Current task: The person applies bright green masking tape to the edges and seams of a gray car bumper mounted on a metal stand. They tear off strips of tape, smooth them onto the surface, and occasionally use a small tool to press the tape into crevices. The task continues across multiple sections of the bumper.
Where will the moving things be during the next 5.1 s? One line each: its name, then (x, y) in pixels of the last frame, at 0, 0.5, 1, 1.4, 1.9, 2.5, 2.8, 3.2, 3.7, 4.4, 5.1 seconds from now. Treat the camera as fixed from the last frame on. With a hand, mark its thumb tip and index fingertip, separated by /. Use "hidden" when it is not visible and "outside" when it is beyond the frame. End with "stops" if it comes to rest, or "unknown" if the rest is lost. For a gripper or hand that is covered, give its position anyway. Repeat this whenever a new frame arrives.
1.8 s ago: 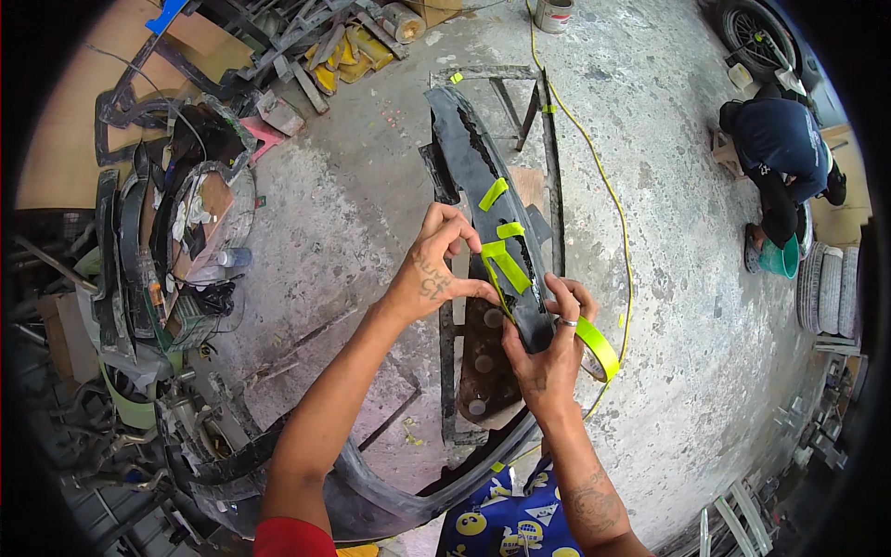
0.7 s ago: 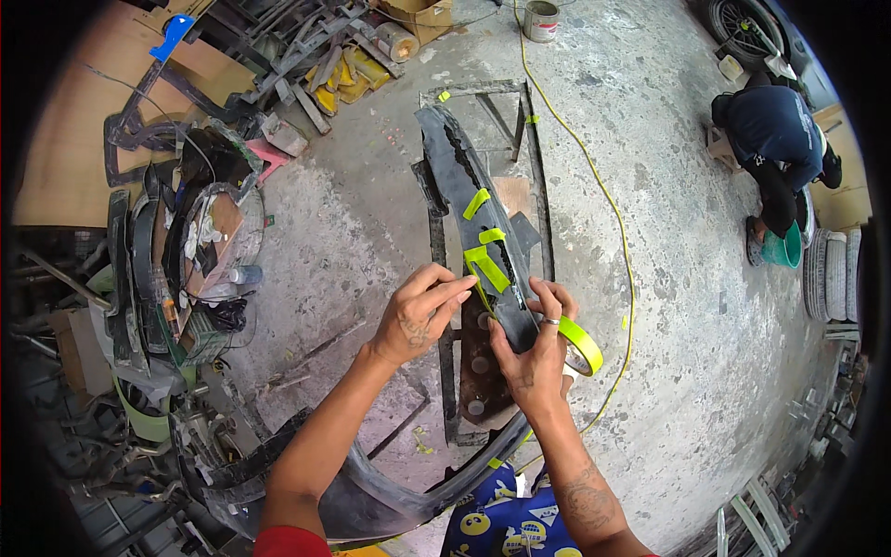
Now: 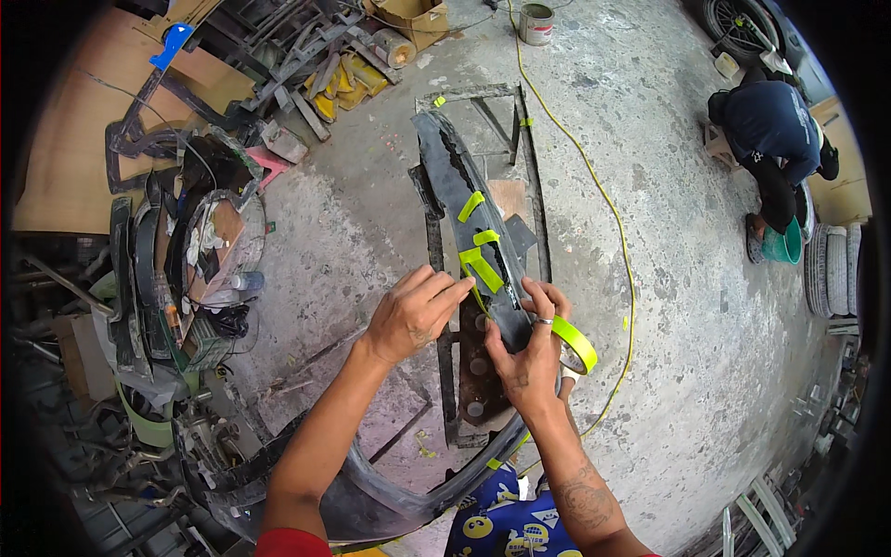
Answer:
bright green masking tape roll: (572, 345) (572, 344) (575, 344) (578, 342) (573, 341) (622, 371) (657, 394) (658, 488) outside outside outside
left hand: (454, 299)/(470, 280) (464, 308)/(472, 282) (479, 312)/(473, 282) (475, 301)/(472, 282) (471, 300)/(470, 284) (446, 340)/(443, 321) (475, 498)/(468, 489) outside outside outside (468, 556)/(466, 551)
right hand: (495, 329)/(528, 280) (493, 329)/(528, 277) (495, 326)/(529, 278) (498, 329)/(530, 281) (494, 322)/(526, 279) (530, 369)/(565, 317) (590, 433)/(609, 390) (595, 527)/(587, 515) outside outside outside

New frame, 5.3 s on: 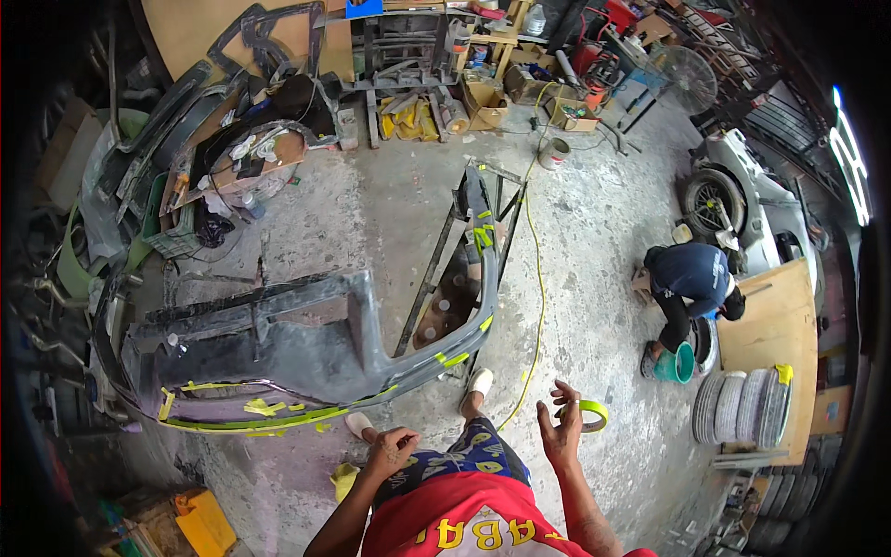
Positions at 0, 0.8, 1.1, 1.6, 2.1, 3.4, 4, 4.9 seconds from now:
bright green masking tape roll: (592, 415) (598, 316) (604, 334) (590, 368) (598, 357) (434, 297) (436, 296) (522, 286)
thin flat metal blade: hidden (273, 380) hidden hidden hidden (420, 440) (423, 440) (412, 295)
left hand: (417, 439)/(415, 436) (315, 389)/(311, 387) (256, 348)/(247, 349) (252, 349)/(250, 350) (366, 381)/(369, 376) (442, 461)/(442, 458) (441, 460)/(442, 458) (424, 319)/(433, 323)
right hand: (540, 407)/(558, 384) (555, 323)/(562, 298) (558, 335)/(566, 310) (536, 367)/(550, 340) (553, 358)/(562, 335) (442, 319)/(441, 316) (441, 317)/(439, 313) (477, 316)/(480, 313)

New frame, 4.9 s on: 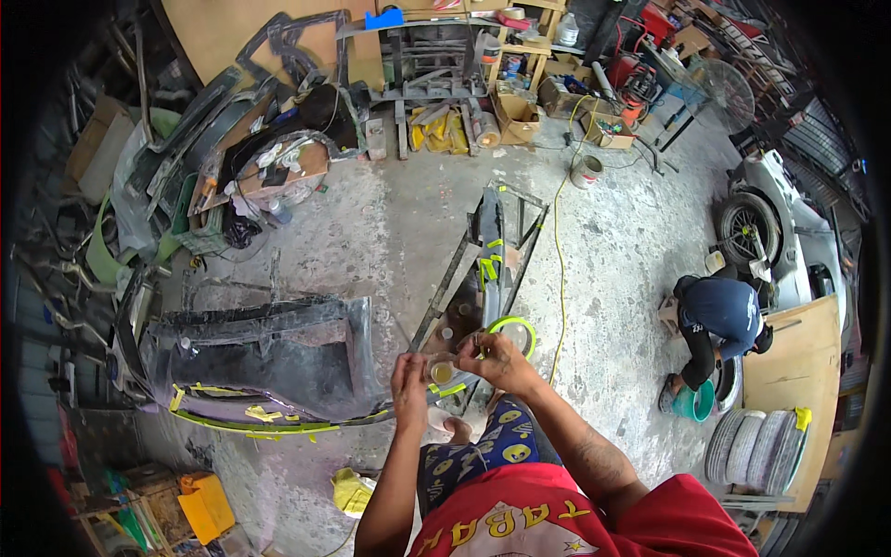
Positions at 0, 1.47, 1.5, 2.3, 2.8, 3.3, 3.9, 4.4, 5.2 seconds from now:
bright green masking tape roll: (512, 337) (617, 287) (616, 286) (594, 271) (576, 262) (569, 265) (541, 253) (538, 259) (541, 268)
thin flat metal blade: (402, 334) (521, 257) (521, 257) (437, 289) (510, 281) (522, 270) (483, 262) (478, 269) (462, 278)
small clear cup of yellowish resin: (443, 372) (567, 322) (567, 321) (561, 279) (542, 270) (532, 274) (504, 260) (501, 265) (511, 273)
left hand: (414, 358)/(423, 362) (548, 296)/(553, 295) (548, 296)/(553, 295) (446, 327)/(440, 327) (496, 294)/(492, 297) (518, 268)/(516, 268) (470, 263)/(470, 263) (465, 267)/(465, 269) (443, 277)/(446, 280)
right hand: (460, 364)/(465, 361) (580, 341)/(575, 308) (580, 340)/(574, 308) (565, 291)/(565, 273) (546, 286)/(547, 267) (535, 288)/(537, 271) (507, 272)/(513, 258) (502, 277)/(508, 261) (510, 284)/(516, 270)

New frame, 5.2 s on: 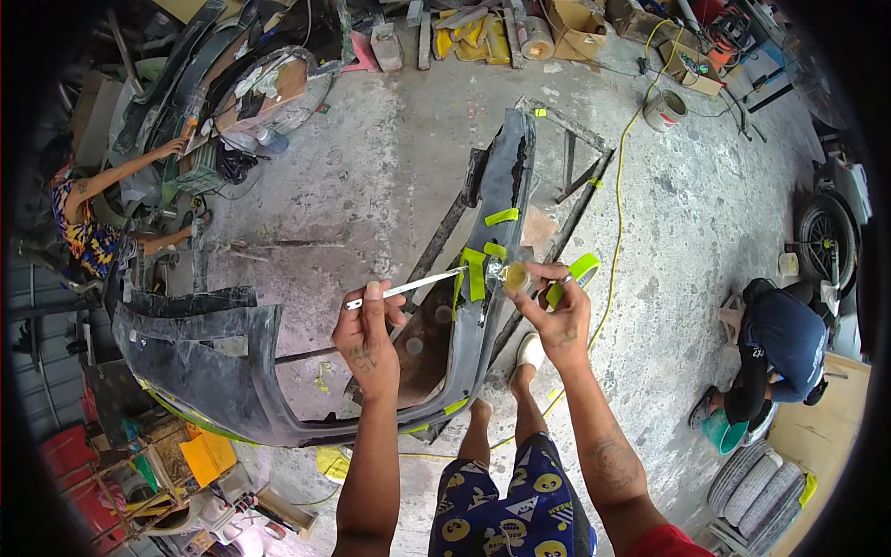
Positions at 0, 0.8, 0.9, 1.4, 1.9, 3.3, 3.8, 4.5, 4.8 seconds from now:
bright green masking tape roll: (575, 276) (590, 294) (591, 296) (605, 300) (617, 303) (621, 304) (619, 303) (607, 296) (583, 281)
thin flat metal blade: (412, 285) (433, 291) (439, 290) (461, 303) (477, 311) (485, 329) (487, 325) (451, 317) (421, 304)
small clear cup of yellowish resin: (515, 276) (529, 294) (531, 296) (543, 301) (562, 303) (566, 305) (563, 306) (544, 299) (516, 286)
left hand: (371, 288)/(384, 286) (414, 303)/(413, 291) (425, 308)/(426, 295) (470, 330)/(470, 315) (492, 337)/(492, 319) (497, 349)/(500, 332) (499, 340)/(499, 324) (448, 339)/(442, 328) (371, 310)/(383, 305)
right hand: (509, 297)/(526, 271) (525, 317)/(542, 291) (527, 318)/(545, 293) (539, 325)/(557, 296) (555, 325)/(572, 298) (560, 326)/(577, 300) (557, 327)/(574, 299) (543, 323)/(558, 295) (518, 310)/(531, 280)

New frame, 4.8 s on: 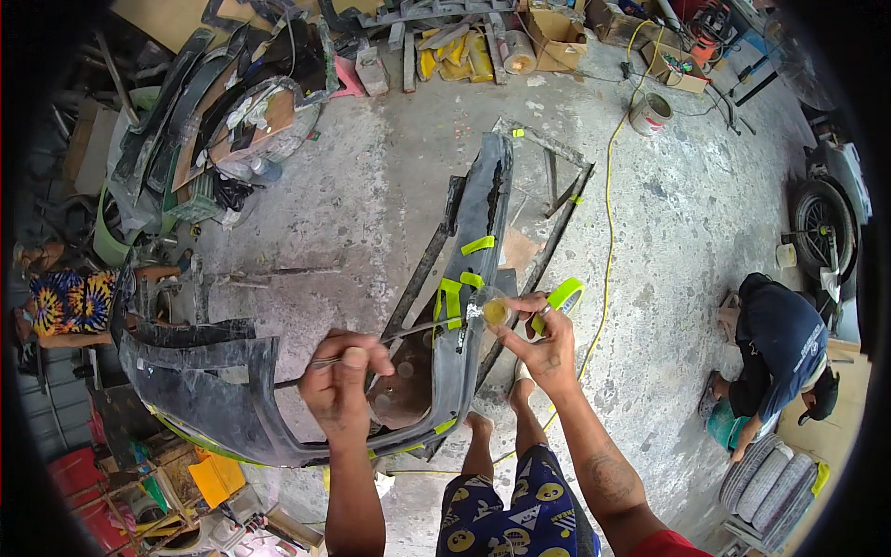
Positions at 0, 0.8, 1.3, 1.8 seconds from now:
thin flat metal blade: (397, 337) (392, 308) (393, 307) (404, 304)
small clear cup of yellowish resin: (494, 311) (490, 307) (499, 318) (509, 323)
left hand: (351, 345)/(363, 339) (347, 303)/(363, 306) (365, 307)/(374, 306) (387, 311)/(388, 304)
right hand: (497, 333)/(508, 304) (489, 328)/(501, 305) (498, 339)/(509, 314) (507, 345)/(521, 319)

